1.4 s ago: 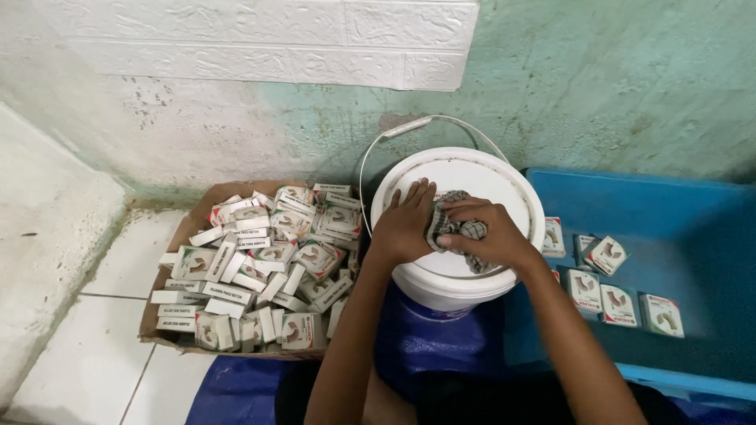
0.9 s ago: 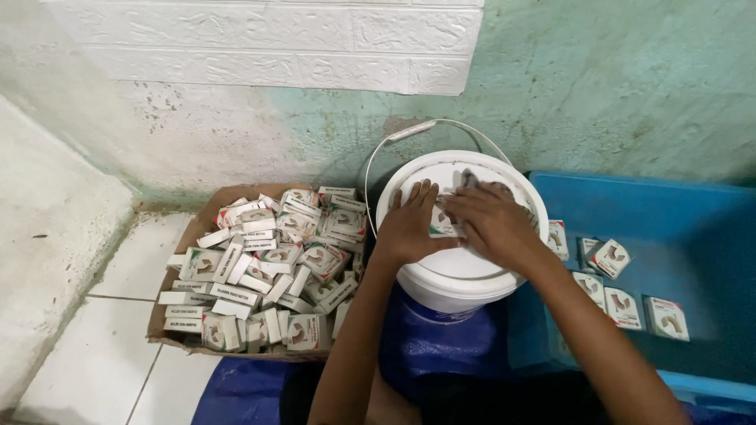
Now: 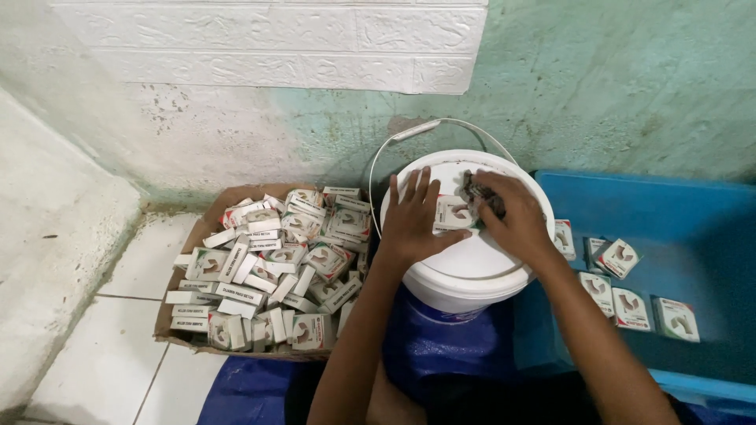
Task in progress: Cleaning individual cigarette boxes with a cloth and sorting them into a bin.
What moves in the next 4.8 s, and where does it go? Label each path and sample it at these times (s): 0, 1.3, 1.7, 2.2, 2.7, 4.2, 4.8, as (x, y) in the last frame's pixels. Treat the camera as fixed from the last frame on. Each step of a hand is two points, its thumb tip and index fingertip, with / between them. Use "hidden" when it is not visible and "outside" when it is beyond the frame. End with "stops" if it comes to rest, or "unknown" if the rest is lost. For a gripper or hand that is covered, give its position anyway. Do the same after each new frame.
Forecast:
grey checkered cloth: (484, 198) (471, 222) (470, 214) (469, 218) (474, 211) (471, 220) (470, 220)
left hand: (466, 236)/(438, 184) (447, 238)/(447, 193) (457, 238)/(443, 184) (450, 237)/(441, 192) (460, 235)/(442, 194) (446, 233)/(440, 193) (441, 232)/(439, 192)
right hand: (483, 204)/(476, 177) (457, 237)/(452, 213) (450, 237)/(453, 201) (455, 240)/(453, 219) (465, 225)/(456, 209) (462, 214)/(462, 226) (458, 217)/(456, 221)

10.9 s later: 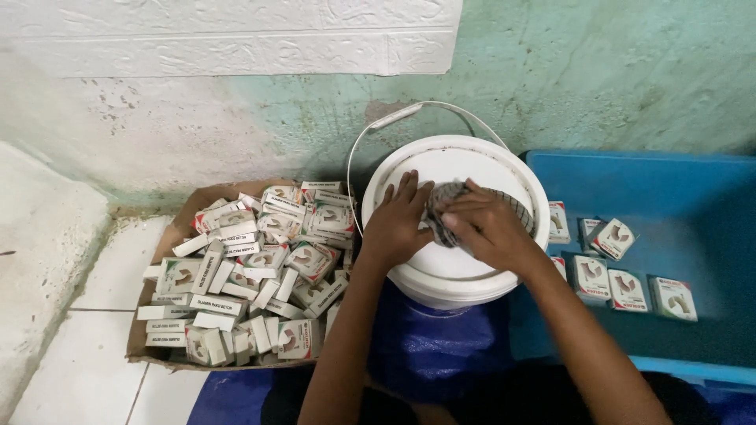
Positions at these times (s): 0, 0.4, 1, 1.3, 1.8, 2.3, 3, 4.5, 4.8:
left hand: (430, 233)/(432, 183) (428, 232)/(432, 180) (448, 230)/(428, 181) (450, 227)/(428, 180) (441, 227)/(428, 180) (435, 228)/(429, 179) (430, 232)/(425, 173) (444, 228)/(427, 180) (438, 229)/(428, 181)
right hand: (445, 216)/(441, 224) (441, 216)/(443, 222) (449, 229)/(432, 210) (449, 231)/(438, 206) (455, 220)/(434, 204) (452, 223)/(434, 217) (446, 225)/(437, 218) (455, 213)/(434, 201) (454, 214)/(438, 203)

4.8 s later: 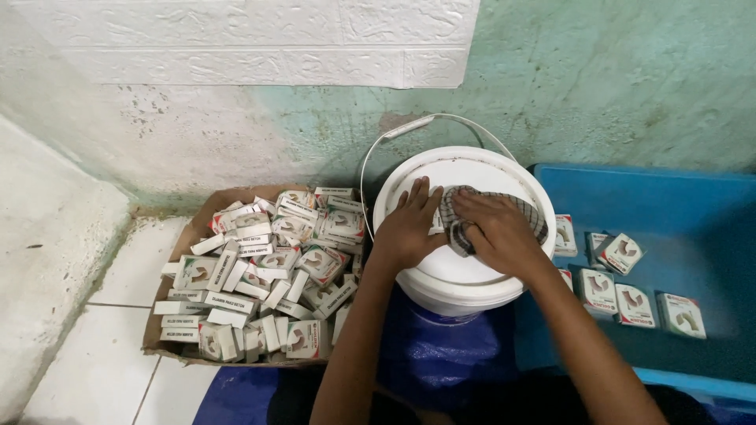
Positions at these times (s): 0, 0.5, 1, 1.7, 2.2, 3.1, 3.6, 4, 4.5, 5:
right hand: (465, 221)/(449, 210) (455, 232)/(453, 231) (465, 218)/(452, 209) (467, 218)/(448, 206) (463, 230)/(448, 225) (462, 226)/(444, 206) (454, 225)/(444, 216) (453, 221)/(447, 206) (448, 221)/(450, 220) (456, 223)/(450, 218)

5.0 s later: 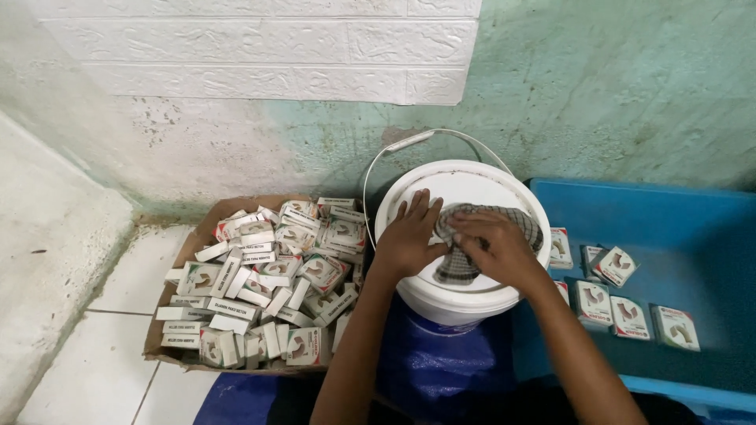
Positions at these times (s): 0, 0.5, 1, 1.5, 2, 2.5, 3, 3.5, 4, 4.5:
grey checkered cloth: (477, 236) (475, 236) (475, 239) (475, 236) (477, 239) (475, 234) (478, 236) (477, 237) (512, 221) (505, 222)
small white printed cigarette box: (443, 231) (442, 231) (443, 231) (443, 231) (443, 231) (442, 231) (444, 226) (445, 220) (447, 215) (445, 232)
left hand: (449, 247)/(440, 201) (443, 247)/(439, 201) (442, 248)/(440, 200) (442, 245)/(439, 202) (439, 252)/(439, 200) (440, 247)/(438, 197) (438, 249)/(439, 200) (443, 247)/(438, 200) (456, 241)/(422, 202) (463, 260)/(443, 200)
right hand: (456, 236)/(450, 231) (454, 233)/(447, 223) (457, 243)/(452, 240) (456, 232)/(449, 221) (448, 249)/(442, 242) (453, 231)/(447, 223) (449, 239)/(446, 230) (455, 238)/(452, 233) (450, 229)/(446, 211) (453, 236)/(450, 200)

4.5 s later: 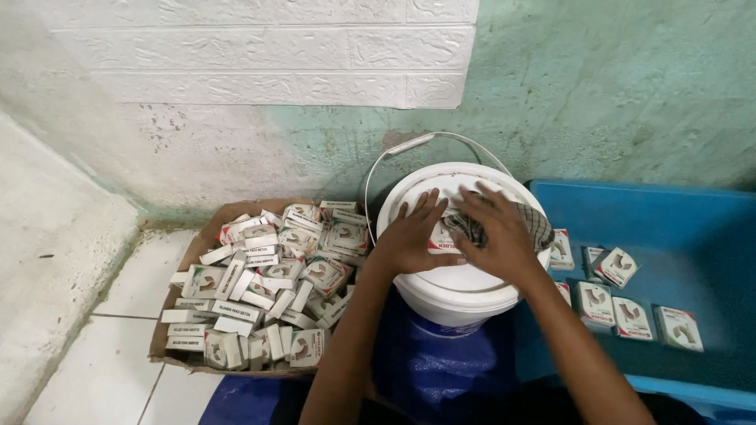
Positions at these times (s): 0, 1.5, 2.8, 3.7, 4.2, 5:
grey checkered cloth: (506, 224) (485, 228) (482, 221) (477, 228) stops
right hand: (455, 238)/(451, 202) (466, 235)/(488, 211) (453, 232)/(445, 219) (448, 240)/(443, 230) (453, 242)/(445, 237) (455, 248)/(450, 244)

